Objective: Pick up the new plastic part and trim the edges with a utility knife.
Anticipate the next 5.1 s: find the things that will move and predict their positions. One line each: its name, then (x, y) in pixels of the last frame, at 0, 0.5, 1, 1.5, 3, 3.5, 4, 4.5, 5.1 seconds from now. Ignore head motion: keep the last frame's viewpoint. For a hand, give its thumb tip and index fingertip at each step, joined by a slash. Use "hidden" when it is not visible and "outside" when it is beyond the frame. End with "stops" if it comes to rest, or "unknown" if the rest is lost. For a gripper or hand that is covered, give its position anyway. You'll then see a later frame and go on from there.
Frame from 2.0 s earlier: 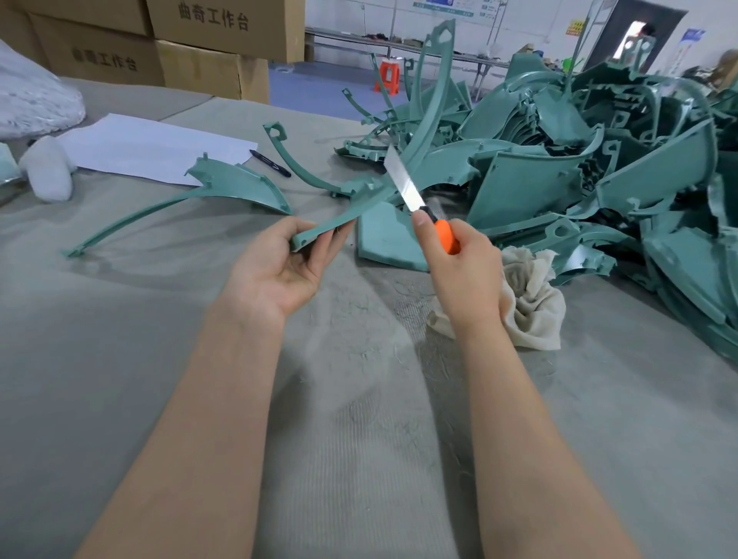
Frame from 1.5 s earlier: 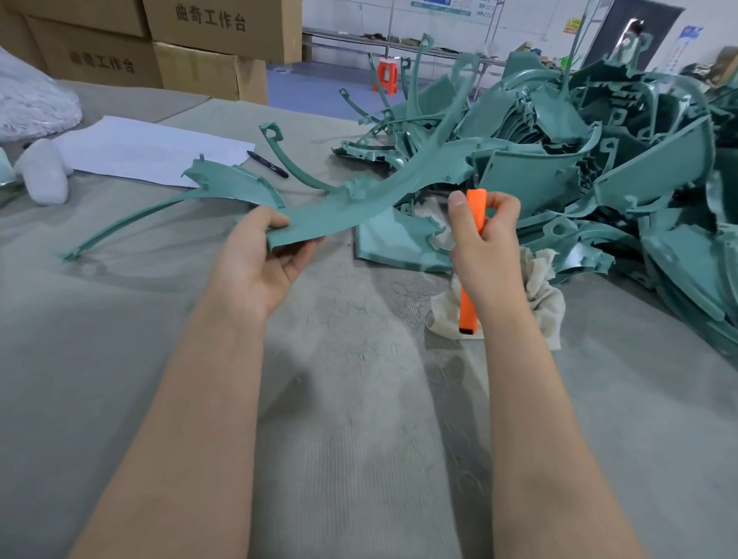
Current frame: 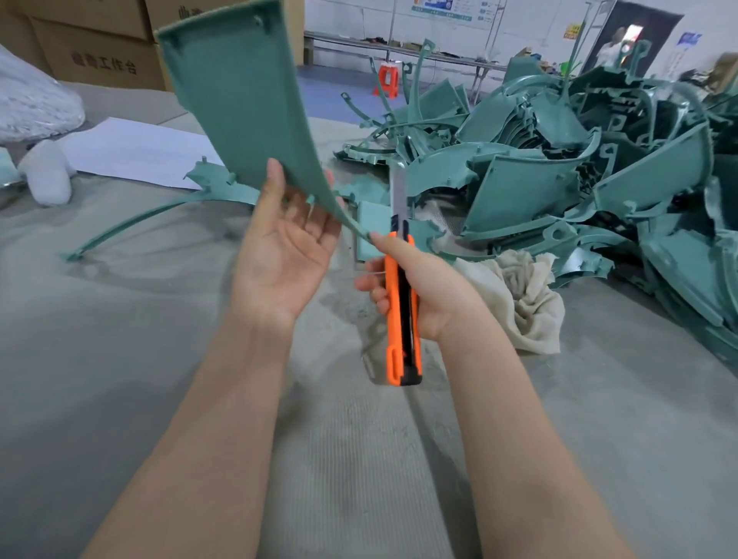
green curved plastic part: (254, 115) (248, 125) (275, 135) (332, 225) (305, 232) (303, 238) (304, 231) (317, 231) (304, 236)
orange utility knife: (401, 288) (381, 228) (397, 208) (430, 267) (393, 268) (359, 281) (394, 273) (414, 275) (376, 284)
left hand: (282, 165)/(309, 167) (283, 165)/(299, 162) (303, 151)/(331, 160) (340, 206)/(358, 213) (315, 217)/(327, 223) (312, 220)/(322, 223) (309, 215)/(310, 223) (331, 210)/(346, 213) (322, 215)/(329, 222)
right hand: (363, 238)/(367, 269) (334, 222)/(343, 226) (343, 212)/(353, 234) (433, 209)/(418, 249) (376, 215)/(387, 262) (345, 243)/(360, 283) (375, 209)/(364, 259) (410, 215)/(399, 261) (354, 230)/(359, 280)

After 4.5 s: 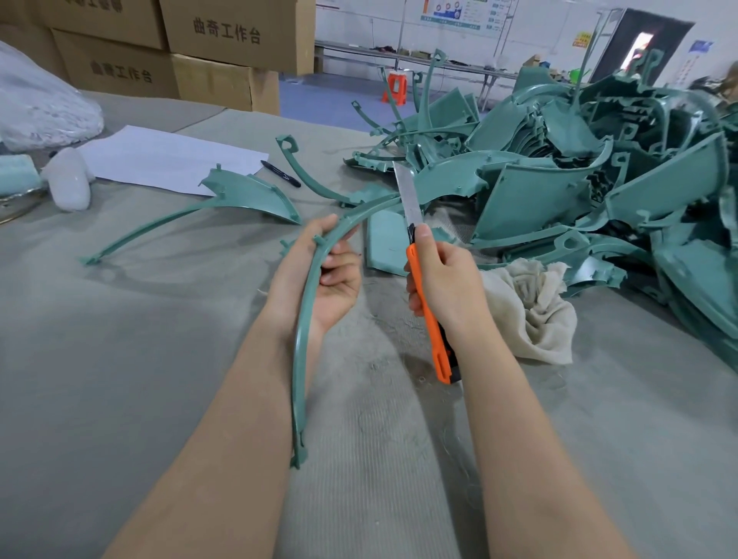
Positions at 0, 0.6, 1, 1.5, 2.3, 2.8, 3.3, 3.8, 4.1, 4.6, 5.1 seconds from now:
green curved plastic part: (329, 239) (316, 244) (307, 238) (322, 243) (320, 209) (326, 197) (345, 240) (325, 246) (311, 240) (334, 248) (325, 249)
orange utility knife: (424, 282) (387, 292) (351, 308) (406, 290) (413, 271) (429, 274) (441, 280) (399, 278) (352, 288) (427, 285) (399, 287)
left hand: (343, 218)/(358, 221) (334, 223)/(341, 229) (314, 220)/(331, 225) (341, 220)/(346, 229) (330, 206)/(335, 230) (345, 199)/(348, 218) (359, 219)/(368, 226) (345, 224)/(346, 233) (311, 226)/(334, 221) (354, 224)/(371, 232) (344, 226)/(355, 234)
right hand: (421, 223)/(410, 269) (366, 238)/(370, 287) (323, 270)/(341, 315) (385, 234)/(385, 282) (370, 233)/(381, 260) (402, 251)/(404, 260) (432, 216)/(428, 260) (375, 232)/(389, 276) (316, 281)/(331, 312) (419, 223)/(415, 268) (375, 235)/(388, 282)

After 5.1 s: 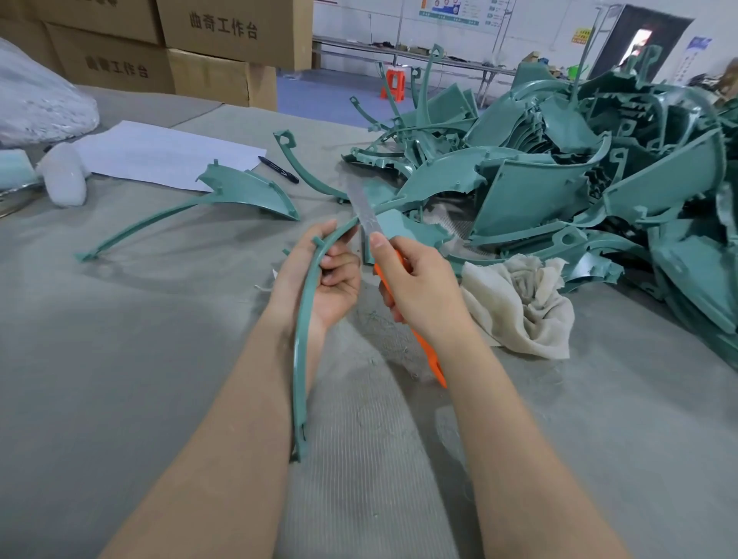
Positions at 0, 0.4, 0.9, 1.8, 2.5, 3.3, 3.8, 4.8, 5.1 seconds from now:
green curved plastic part: (323, 244) (313, 233) (323, 238) (296, 235) (311, 231) (304, 225) (340, 233) (325, 237) (367, 232)
orange utility knife: (397, 282) (352, 283) (417, 280) (329, 322) (347, 295) (362, 308) (435, 286) (364, 312) (453, 259)
left hand: (341, 221)/(353, 229) (315, 228)/(329, 224) (338, 218)/(353, 225) (308, 217)/(326, 222) (316, 255)/(326, 240) (308, 214)/(326, 220) (354, 213)/(361, 223) (326, 225)/(332, 238) (366, 198)/(396, 233)
right hand: (372, 230)/(386, 277) (317, 272)/(335, 305) (402, 222)/(404, 266) (296, 305)/(316, 339) (316, 278)/(341, 311) (321, 265)/(324, 311) (427, 225)/(409, 255) (336, 279)/(351, 310) (408, 243)/(431, 224)

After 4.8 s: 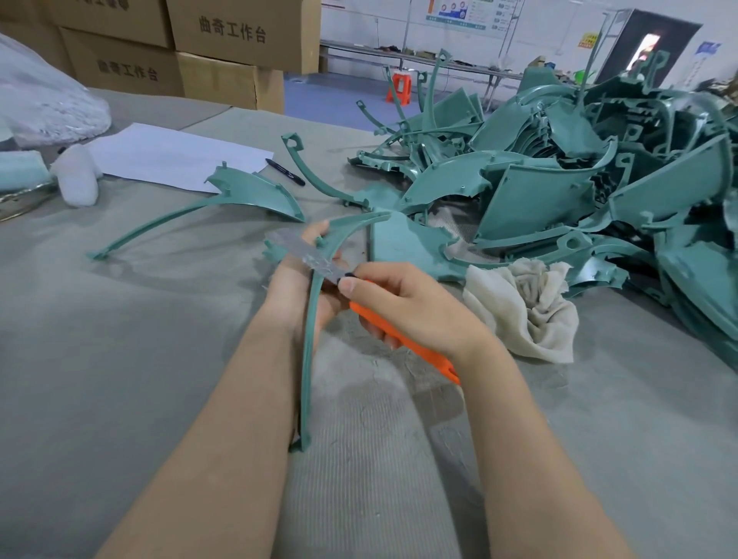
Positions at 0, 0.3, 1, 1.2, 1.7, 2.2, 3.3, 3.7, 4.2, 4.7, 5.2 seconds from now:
green curved plastic part: (331, 239) (372, 235) (429, 220) (408, 227) (373, 210) (371, 219) (393, 212) (391, 216) (377, 219) (353, 202) (392, 232)
orange utility knife: (369, 313) (457, 262) (500, 279) (486, 272) (458, 254) (441, 250) (470, 245) (463, 247) (437, 244) (359, 283) (465, 295)
left hand: (332, 227)/(338, 240) (372, 201)/(401, 235) (354, 200)/(344, 224) (393, 222)/(400, 222) (356, 227)/(362, 221) (357, 234)/(367, 226) (368, 240)/(382, 224) (368, 245)/(381, 231) (364, 240)/(380, 226) (337, 225)/(353, 212) (383, 228)/(403, 229)
right hand: (341, 280)/(356, 311) (413, 246)/(435, 227) (498, 216)/(509, 240) (470, 219)/(480, 241) (462, 207)/(456, 253) (430, 216)/(437, 262) (474, 199)/(468, 252) (462, 203)/(462, 254) (424, 214)/(425, 261) (324, 275)/(350, 305) (432, 238)/(440, 249)

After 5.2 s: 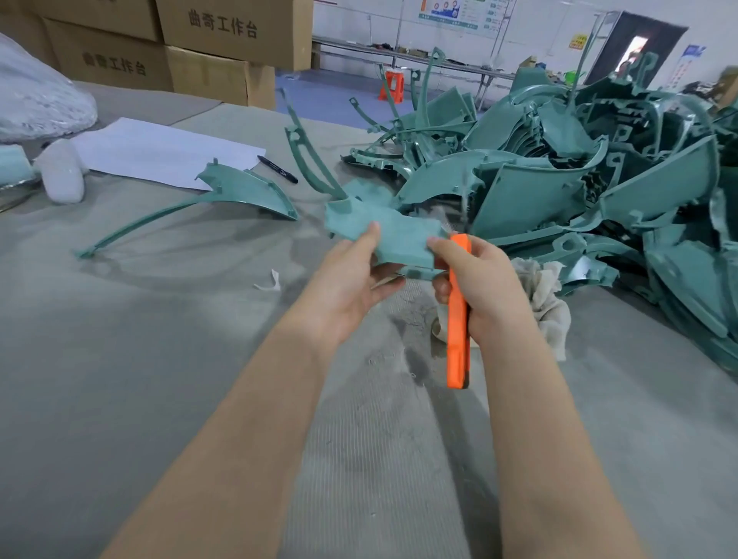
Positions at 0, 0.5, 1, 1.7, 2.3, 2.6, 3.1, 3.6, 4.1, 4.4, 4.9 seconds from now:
green curved plastic part: (386, 231) (401, 185) (363, 163) (356, 200) (388, 233) (384, 233) (379, 232) (371, 230) stops
orange utility knife: (459, 294) (442, 294) (461, 271) (452, 255) (448, 255) (439, 257) (424, 292) (421, 288) (427, 254) stops
left hand: (377, 226)/(397, 227) (431, 240)/(415, 210) (351, 195)/(345, 184) (334, 215)/(349, 200) (373, 245)/(386, 235) (380, 241)/(396, 229) (376, 239)/(390, 234) (369, 240)/(387, 233) (373, 241)/(388, 240) (371, 242)/(388, 237) (372, 240)/(392, 242)
right hand: (426, 237)/(434, 248) (410, 237)/(405, 245) (439, 236)/(443, 245) (437, 202)/(430, 225) (436, 226)/(445, 269) (418, 229)/(432, 272) (399, 231)/(404, 275) (392, 225)/(399, 269) (400, 226)/(422, 271) stops

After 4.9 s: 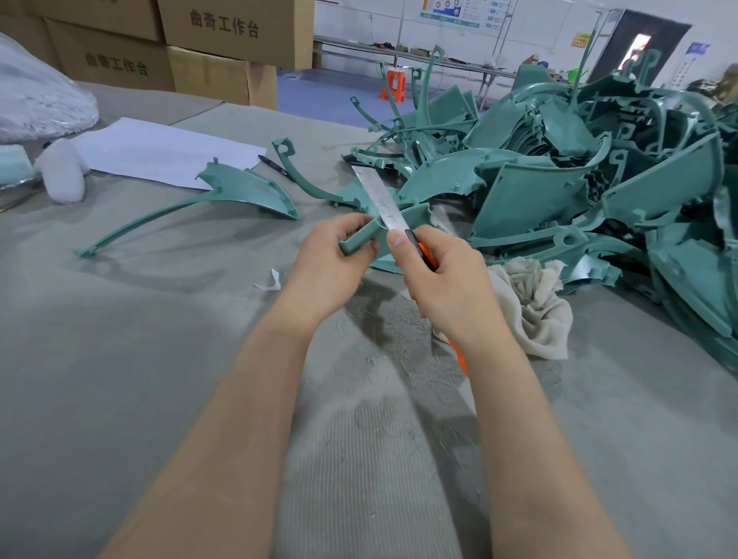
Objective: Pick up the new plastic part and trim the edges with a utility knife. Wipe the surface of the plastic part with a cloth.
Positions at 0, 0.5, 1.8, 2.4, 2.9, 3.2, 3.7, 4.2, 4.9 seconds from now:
green curved plastic part: (371, 229) (392, 220) (354, 145) (316, 176) (323, 158) (337, 167) (354, 203) (364, 201) (402, 213)
orange utility knife: (423, 254) (398, 261) (422, 296) (432, 324) (413, 351) (408, 354) stops
off-white cloth: (532, 307) (532, 307) (532, 307) (532, 307) (532, 307) (497, 309) (525, 224) (411, 158) (533, 160)
left hand: (372, 239)/(392, 241) (372, 246)/(388, 242) (316, 180)/(326, 167) (274, 185)/(287, 169) (293, 193)/(308, 192) (295, 194)/(325, 177) (332, 204)/(340, 201) (366, 187)/(384, 183) (366, 207)/(377, 196)
right hand: (395, 225)/(420, 269) (364, 245)/(389, 283) (380, 275)/(385, 271) (390, 317)/(393, 320) (364, 315)/(385, 305) (469, 272)/(510, 248) (550, 235)/(547, 218) (413, 225)/(413, 199) (457, 194)/(446, 193)

